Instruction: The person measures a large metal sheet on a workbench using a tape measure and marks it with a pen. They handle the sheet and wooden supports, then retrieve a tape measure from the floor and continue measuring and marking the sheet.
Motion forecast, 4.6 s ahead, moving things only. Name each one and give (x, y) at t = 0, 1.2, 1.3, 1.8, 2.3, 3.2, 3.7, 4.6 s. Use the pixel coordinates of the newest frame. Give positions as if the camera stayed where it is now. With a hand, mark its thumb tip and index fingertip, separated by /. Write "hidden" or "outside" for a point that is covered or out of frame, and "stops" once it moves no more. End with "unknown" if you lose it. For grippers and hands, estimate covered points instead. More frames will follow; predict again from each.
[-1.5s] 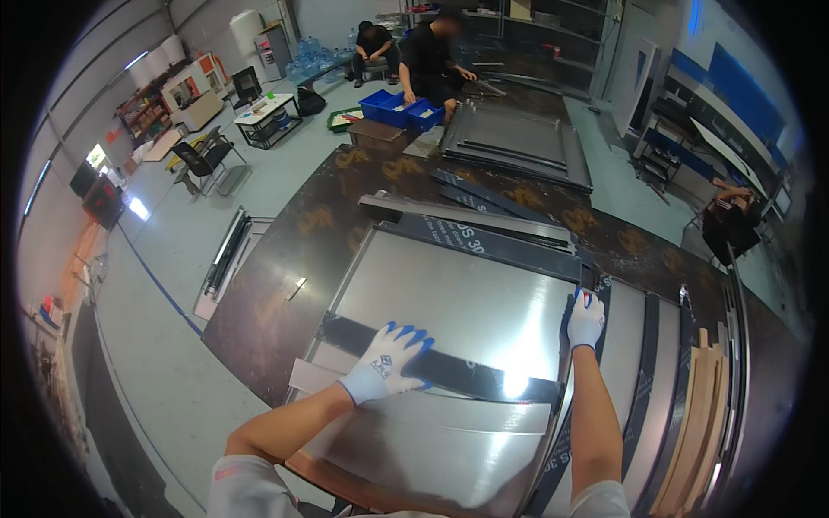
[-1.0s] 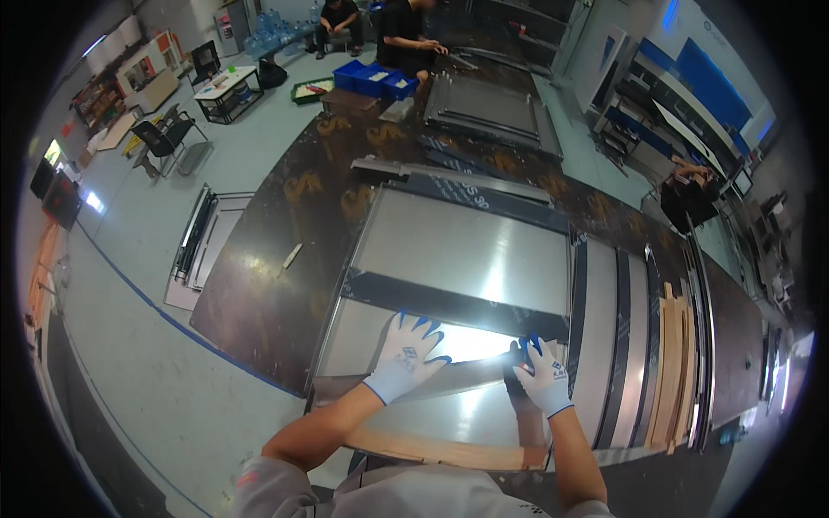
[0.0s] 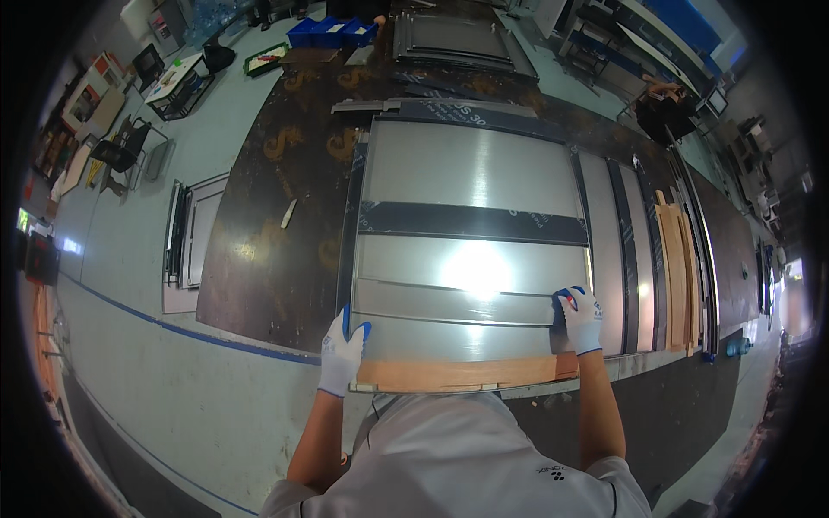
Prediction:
long steel strip with dark film on one side: (464, 307) (472, 304) (474, 301) (493, 313) (490, 356) (508, 369) (506, 370) (492, 369)
marker pen with red cap: (571, 303) (533, 309) (535, 308) (540, 326) (539, 373) (596, 371) (598, 369) (585, 325)
left hand: (362, 327)/(347, 308) (348, 320)/(344, 308) (345, 320)/(343, 311) (404, 317)/(400, 278) (410, 371)/(410, 347) (411, 395)/(414, 355) (418, 382)/(420, 340) (479, 252)/(483, 206)
right hand: (563, 299)/(566, 294) (527, 324)/(537, 287) (529, 320)/(540, 284) (533, 336)/(546, 294) (534, 371)/(546, 351) (587, 367)/(591, 364) (585, 364)/(594, 364) (579, 325)/(585, 312)

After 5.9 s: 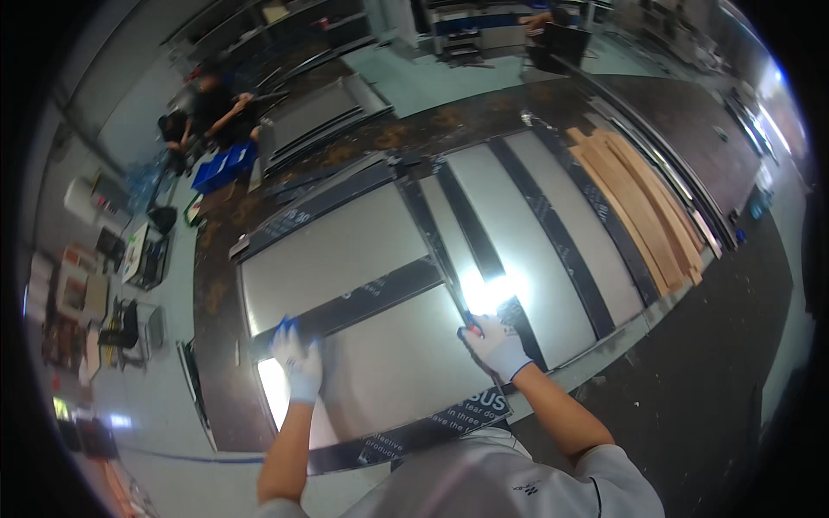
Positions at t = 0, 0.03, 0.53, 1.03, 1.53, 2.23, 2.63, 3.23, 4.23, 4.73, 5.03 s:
marker pen with red cap: (474, 330) (476, 335) (492, 364) (515, 407) (529, 392) (544, 374) (633, 334) (579, 365) (587, 374) (568, 370) (577, 373)
left hand: (317, 345)/(296, 324) (308, 358)/(285, 340) (282, 435)/(278, 434) (301, 424)/(279, 420) (409, 404)/(386, 394) (529, 378)/(529, 365) (558, 366)/(557, 357) (559, 382)/(560, 372) (562, 383)/(561, 378) (564, 370)/(554, 364) (556, 391)/(544, 375)
right hand: (461, 333)/(469, 323) (466, 340)/(474, 330) (484, 340)/(487, 336) (498, 408)/(489, 398) outside (552, 378)/(545, 361) (651, 304)/(620, 328) (591, 344)/(573, 357) (651, 317)/(607, 309) (579, 376)/(566, 362) (566, 398)/(562, 389)

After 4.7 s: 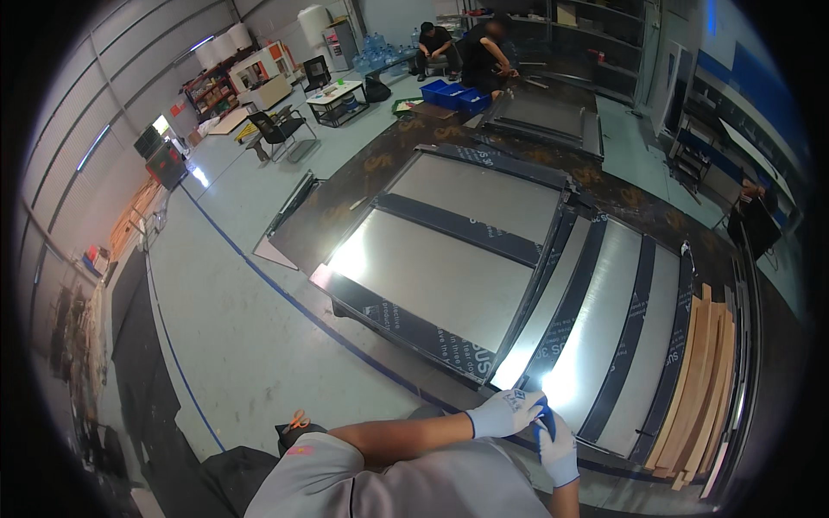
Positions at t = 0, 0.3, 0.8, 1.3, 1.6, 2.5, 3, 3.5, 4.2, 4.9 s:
marker pen with red cap: (541, 417) (541, 431) (541, 451) (592, 469) (623, 460) (620, 451) (623, 452) (637, 449) (652, 419) (675, 413)
left hand: (539, 411)/(538, 404) (519, 418)/(524, 402) (485, 367)/(490, 338) (485, 359)/(489, 336) (501, 407)/(503, 391) (496, 404)/(479, 394) (498, 409)/(486, 399) (492, 405)/(479, 401) (498, 400)/(482, 397) (490, 389)/(478, 392)
right hand: (543, 428)/(546, 412) (518, 433)/(521, 427) (534, 455)/(530, 462) (586, 467)/(577, 470) (616, 461)/(611, 462) (616, 452)/(608, 457) (619, 454)/(609, 459) (633, 452)/(628, 456) (649, 422)/(648, 425) (673, 410)/(665, 418)

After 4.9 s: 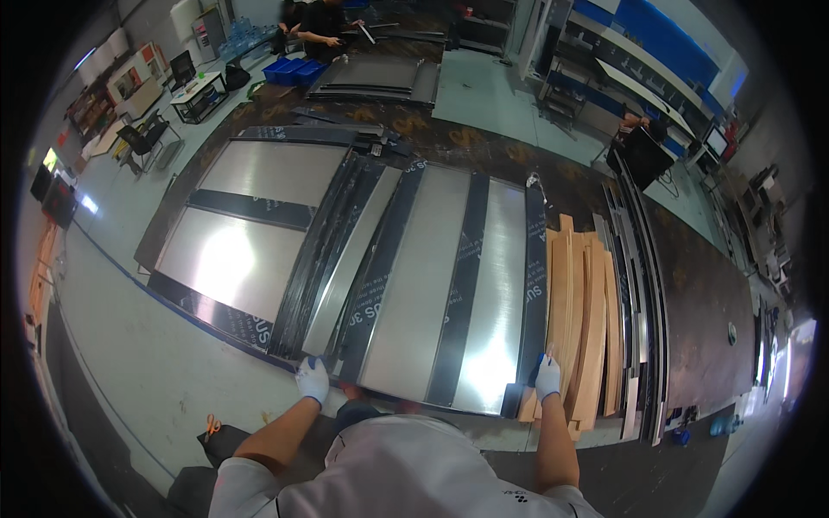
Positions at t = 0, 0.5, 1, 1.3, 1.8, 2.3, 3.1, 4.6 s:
marker pen with red cap: (549, 356) hidden hidden hidden (489, 296) (336, 304) (305, 318) (438, 397)
large steel panel with three dark strips: (460, 285) (481, 303) (471, 305) (473, 283) (349, 227) (251, 241) (249, 230) (240, 218)
left hand: (323, 357)/(318, 362) (368, 333)/(364, 340) (377, 328)/(361, 332) (360, 309)/(345, 313) (223, 270)/(222, 276) (177, 245)/(177, 251) (177, 258)/(173, 253) (220, 297)/(208, 272)
right hand: (544, 354)/(538, 363) (569, 376)/(562, 387) (564, 375)/(562, 375) (564, 361)/(569, 354) (484, 290)/(476, 295) (333, 303)/(327, 324) (299, 324)/(308, 328) (432, 401)/(451, 402)

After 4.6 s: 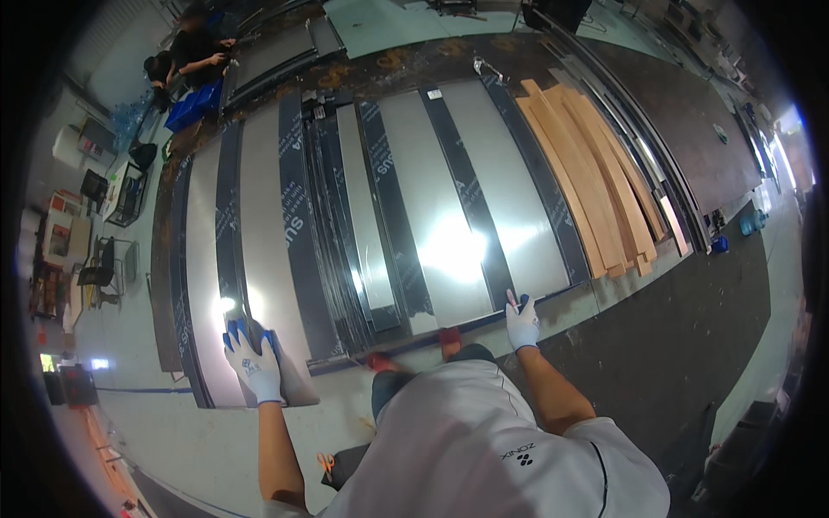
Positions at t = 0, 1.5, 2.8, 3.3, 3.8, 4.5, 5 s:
marker pen with red cap: (512, 299) (528, 295) hidden hidden hidden hidden hidden
left hand: (263, 340)/(237, 325) (267, 337)/(247, 330) (276, 452)/(278, 444) (270, 490)/(274, 485) (263, 467)/(273, 457) (170, 448)/(178, 448) (135, 430)/(138, 429)
right hand: (510, 305)/(525, 298) (522, 300)/(524, 300) (271, 429)/(276, 424) (200, 448)/(203, 444) (181, 365)/(185, 366) (149, 381)/(153, 380) (132, 379)/(137, 379)

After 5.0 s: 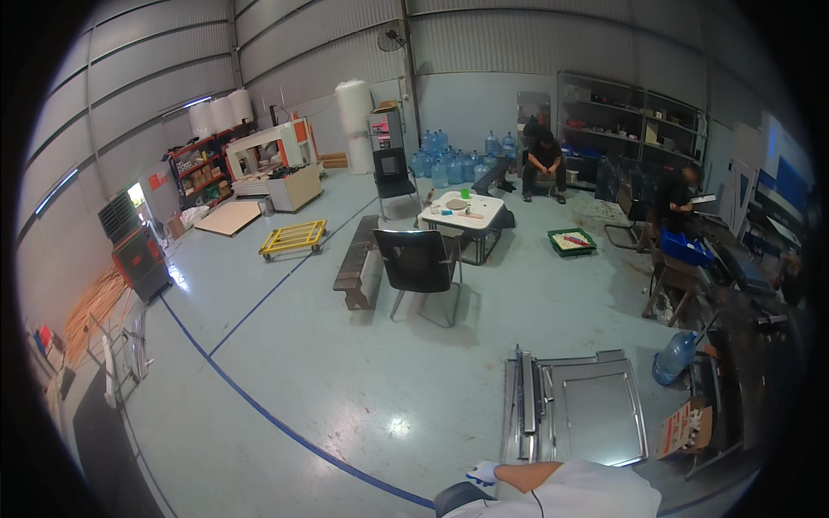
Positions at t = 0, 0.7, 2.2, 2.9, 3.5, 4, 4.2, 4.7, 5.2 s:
left hand: outside (264, 430)/(275, 441) (197, 327)/(203, 333) (192, 287)/(195, 288) (178, 275)/(180, 274) (180, 264)/(182, 263) (180, 262)/(182, 261) (165, 256)/(167, 256) (168, 257)/(170, 261)
right hand: (463, 477)/(472, 482) (330, 378)/(339, 383) (257, 278)/(256, 282) (236, 254)/(237, 257) (221, 258)/(224, 261) (214, 240)/(215, 242) (205, 225)/(206, 227) (199, 237)/(201, 240) (194, 237)/(196, 238)

